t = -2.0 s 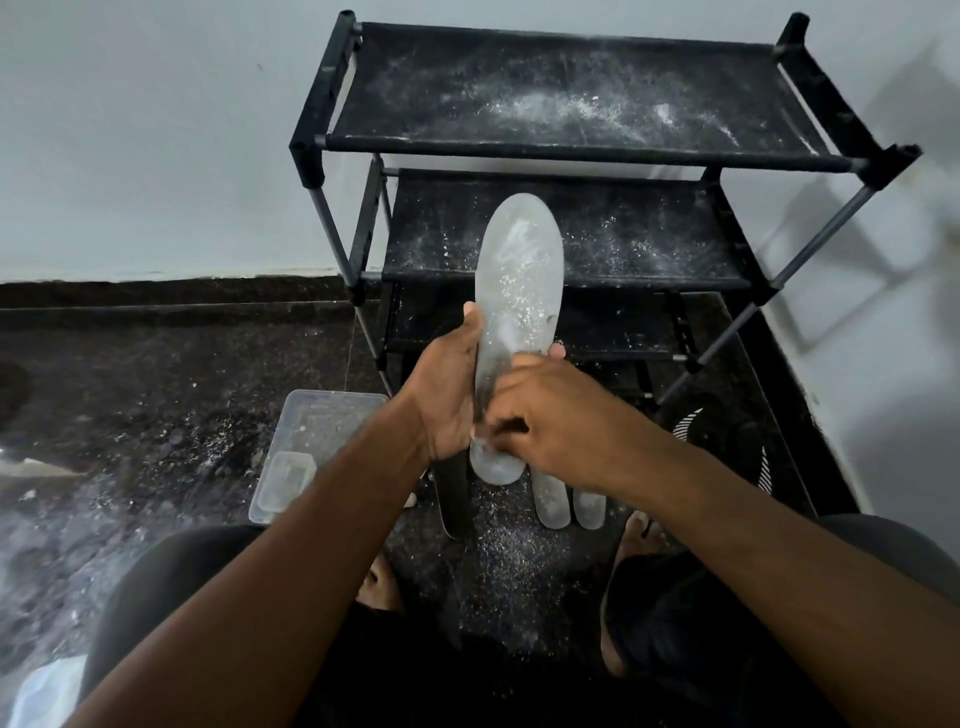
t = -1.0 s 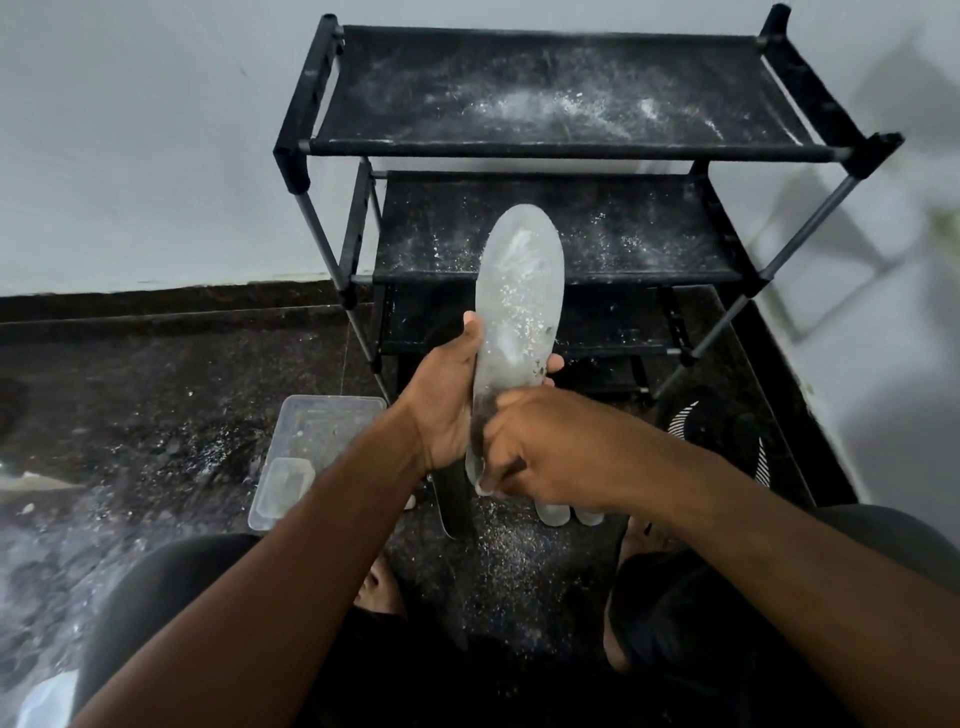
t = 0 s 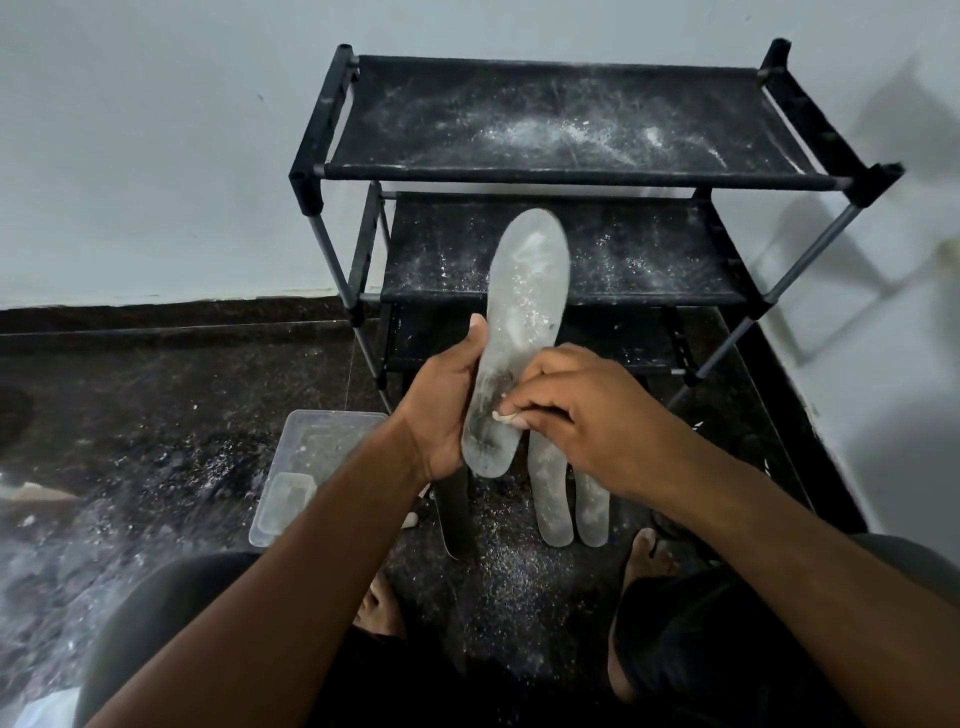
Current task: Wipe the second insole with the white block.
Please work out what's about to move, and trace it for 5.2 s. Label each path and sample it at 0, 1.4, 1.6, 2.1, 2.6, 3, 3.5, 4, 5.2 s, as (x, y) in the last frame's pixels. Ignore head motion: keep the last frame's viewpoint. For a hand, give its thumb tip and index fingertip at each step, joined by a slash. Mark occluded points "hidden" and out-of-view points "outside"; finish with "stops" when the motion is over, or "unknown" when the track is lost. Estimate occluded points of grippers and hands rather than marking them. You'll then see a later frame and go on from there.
small white block: (502, 416) (501, 410) (476, 468) (475, 418) (468, 468) (493, 458) (467, 460) (495, 404) (500, 398)
left hand: (484, 324)/(547, 353) (492, 323)/(557, 351) (485, 325)/(553, 353) (494, 323)/(556, 353) (480, 322)/(549, 345) (480, 322)/(550, 344) (480, 320)/(548, 340) (495, 322)/(557, 350) (510, 337)/(561, 372)
right hand: (508, 421)/(494, 413) (500, 428)/(499, 423) (473, 476)/(468, 470) (478, 422)/(479, 430) (466, 472)/(469, 477) (489, 464)/(486, 462) (465, 467)/(460, 464) (494, 412)/(488, 402) (504, 405)/(495, 399)

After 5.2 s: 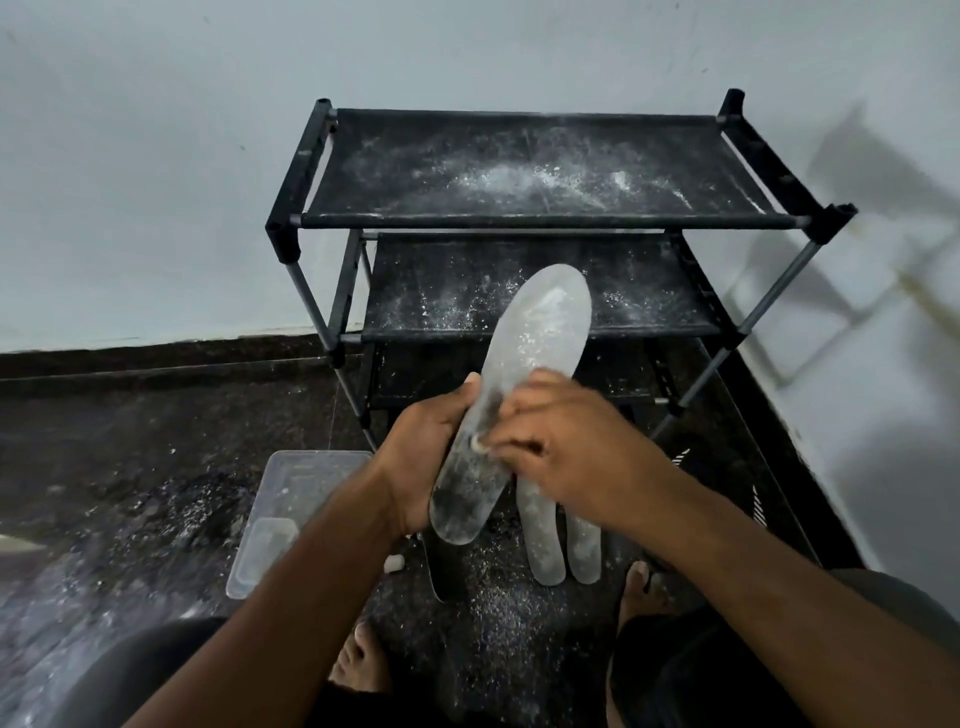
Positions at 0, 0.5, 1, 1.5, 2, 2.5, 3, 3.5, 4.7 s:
powder-covered dark insole: (499, 398) (506, 413) (503, 386) (505, 380) (502, 384) (503, 376) (498, 374) (498, 385) (492, 372)
small white block: (478, 443) (492, 395) (458, 448) (479, 402) (452, 449) (443, 451) (459, 434) (440, 469) (463, 434)
left hand: (488, 379)/(540, 413) (497, 380)/(550, 410) (488, 384)/(544, 409) (487, 377)/(543, 399) (484, 383)/(537, 407) (473, 382)/(549, 410) (481, 370)/(540, 390) (478, 373)/(544, 395) (468, 365)/(531, 387)
right hand: (482, 450)/(473, 443) (495, 403)/(488, 395) (466, 446)/(454, 446) (484, 408)/(476, 403) (456, 449)/(449, 445) (449, 451)/(439, 454) (458, 443)/(453, 437) (440, 476)/(433, 469) (459, 450)/(454, 437)

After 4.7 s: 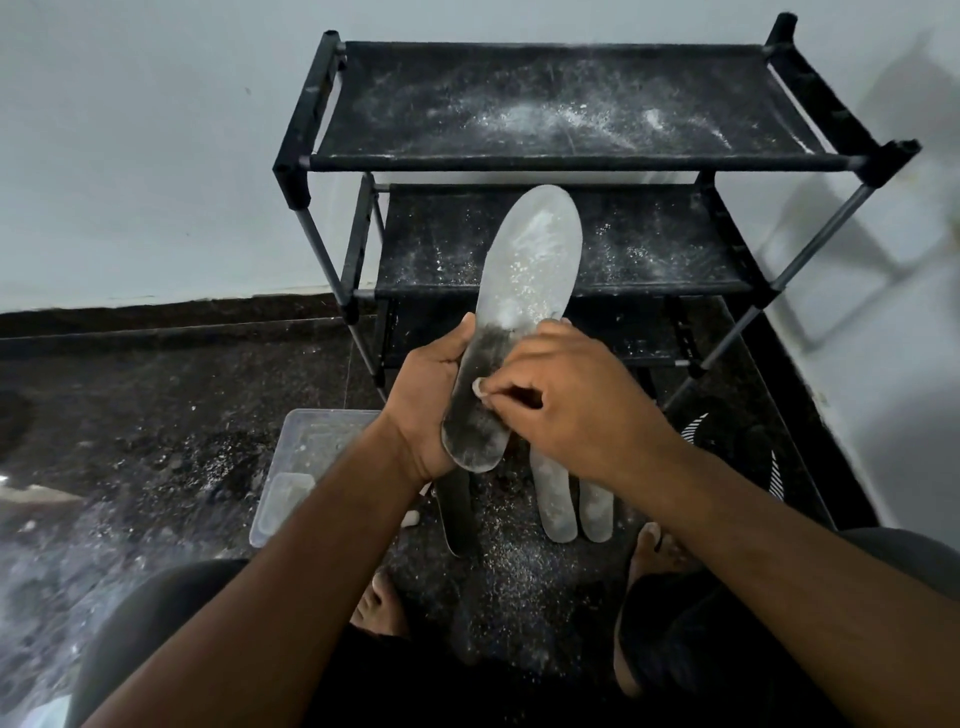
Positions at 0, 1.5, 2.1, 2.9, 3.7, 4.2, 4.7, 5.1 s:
powder-covered dark insole: (510, 326) (483, 315) (491, 322) (497, 329) (512, 331) (528, 356) (533, 371) (530, 353)
small white block: (480, 387) (477, 418) (446, 440) (462, 464) (490, 405) (520, 376) (520, 355) (493, 412)
left hand: (485, 318)/(550, 342) (456, 307)/(536, 329) (462, 307)/(536, 328) (464, 314)/(538, 331) (479, 313)/(547, 344) (507, 333)/(560, 365) (525, 338)/(568, 370) (516, 344)/(558, 374)
right hand: (476, 403)/(471, 390) (471, 429)/(474, 439) (445, 447)/(452, 451) (462, 462)/(462, 468) (489, 410)/(485, 400) (524, 385)/(515, 374) (523, 366)/(514, 355) (498, 420)/(487, 412)

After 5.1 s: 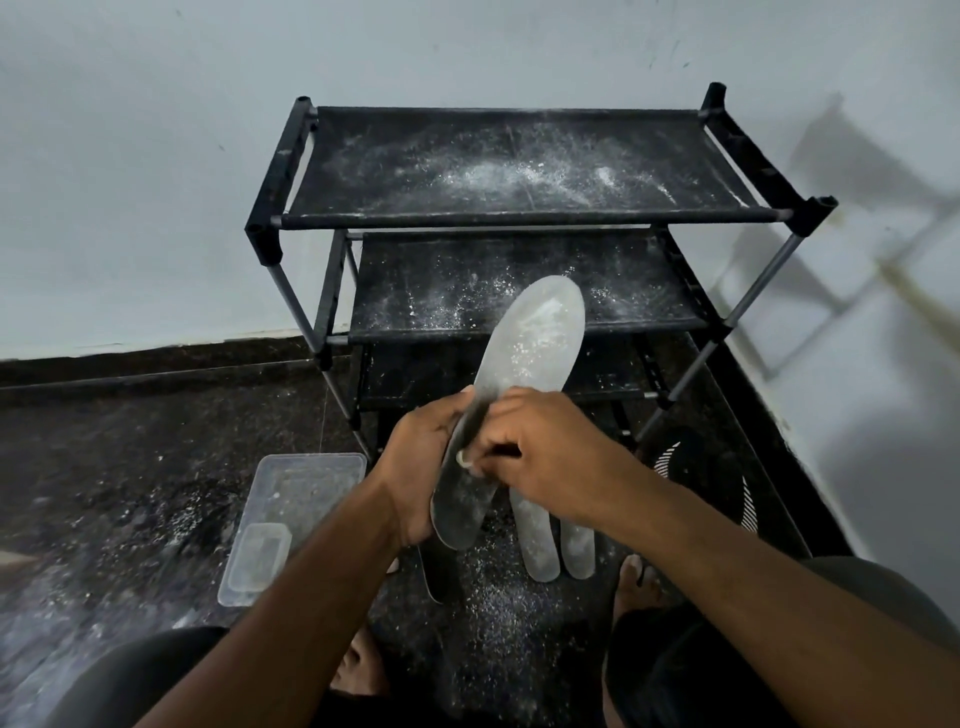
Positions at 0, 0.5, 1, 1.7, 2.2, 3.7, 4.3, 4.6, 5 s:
powder-covered dark insole: (499, 398) (497, 392) (492, 405) (508, 422) (500, 428) (494, 399) (498, 393) (495, 392) (494, 421)
small white block: (465, 458) (485, 430) (501, 408) (504, 398) (489, 408) (445, 438) (441, 456) (440, 454) (494, 391)
left hand: (485, 390)/(528, 418) (479, 382)/(527, 404) (477, 386)/(525, 406) (491, 393)/(534, 416) (484, 399)/(528, 423) (471, 402)/(504, 422) (474, 398)/(506, 420) (477, 394)/(507, 414) (488, 393)/(531, 411)
right hand: (470, 466)/(459, 458) (483, 441)/(479, 432) (504, 423)/(495, 416) (508, 405)/(497, 398) (491, 409)/(483, 398) (451, 438)/(443, 442) (447, 454)/(433, 455) (447, 453)/(432, 451) (497, 399)/(483, 386)

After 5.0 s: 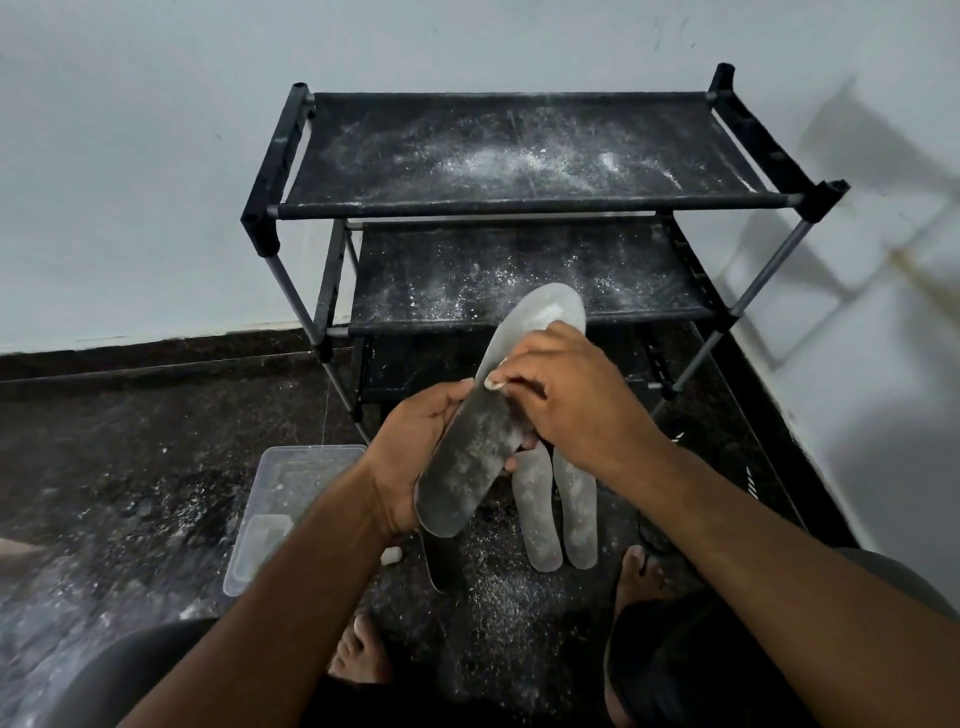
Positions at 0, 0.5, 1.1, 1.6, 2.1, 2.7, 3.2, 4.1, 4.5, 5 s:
powder-covered dark insole: (494, 413) (479, 387) (473, 385) (477, 374) (470, 370) (457, 371) (462, 372) (490, 414) stops
small white block: (494, 383) (457, 437) (440, 451) (460, 429) (467, 412) (444, 444) (445, 459) (512, 404) (493, 445) (512, 395)
left hand: (487, 384)/(531, 402) (467, 376)/(489, 396) (461, 373)/(481, 397) (456, 367)/(481, 387) (443, 363)/(482, 378) (427, 357)/(475, 378) (433, 357)/(482, 380) (467, 385)/(512, 412) (460, 387)/(494, 422) (466, 389)/(508, 413)
right hand: (496, 390)/(483, 378) (464, 442)/(449, 435) (446, 456)/(435, 444) (461, 441)/(454, 431) (466, 425)/(463, 414) (447, 452)/(444, 443) (446, 470)/(446, 461) (515, 417)/(506, 407) (496, 455)/(488, 445) (515, 408)/(505, 401)

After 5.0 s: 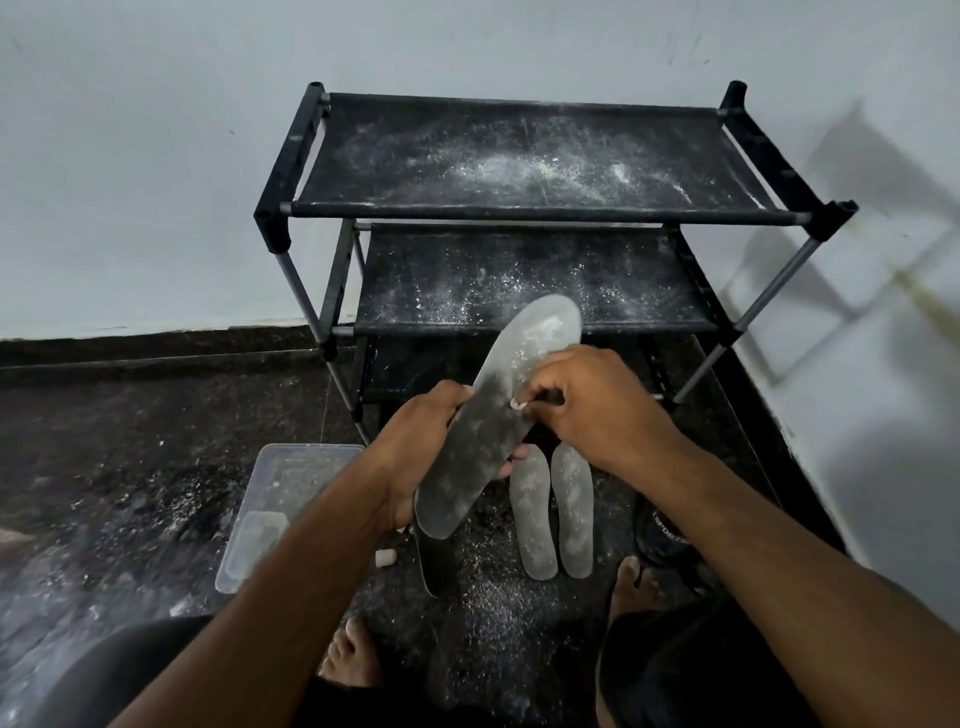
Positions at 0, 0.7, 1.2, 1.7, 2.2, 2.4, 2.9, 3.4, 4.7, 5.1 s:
powder-covered dark insole: (494, 417) (504, 444) (501, 448) (499, 449) (501, 452) (498, 447) (491, 451) (491, 443) (484, 426) (480, 434)
small white block: (518, 402) (511, 390) (510, 382) (488, 403) (514, 386) (516, 383) (497, 438) (513, 401) (517, 423) (489, 449)
left hand: (472, 394)/(512, 420) (496, 407)/(534, 430) (501, 412)/(540, 412) (494, 411)/(530, 428) (504, 415)/(538, 419) (500, 412)/(534, 421) (496, 408)/(529, 421) (485, 405)/(516, 416) (463, 393)/(500, 409) (473, 403)/(507, 416)
right hand: (520, 415)/(511, 408) (509, 397)/(504, 395) (511, 382)/(506, 383) (491, 402)/(489, 406) (515, 388)/(511, 389) (516, 385)/(511, 386) (498, 439)/(498, 435) (511, 408)/(504, 403) (523, 432)/(515, 429) (502, 459)/(491, 454)

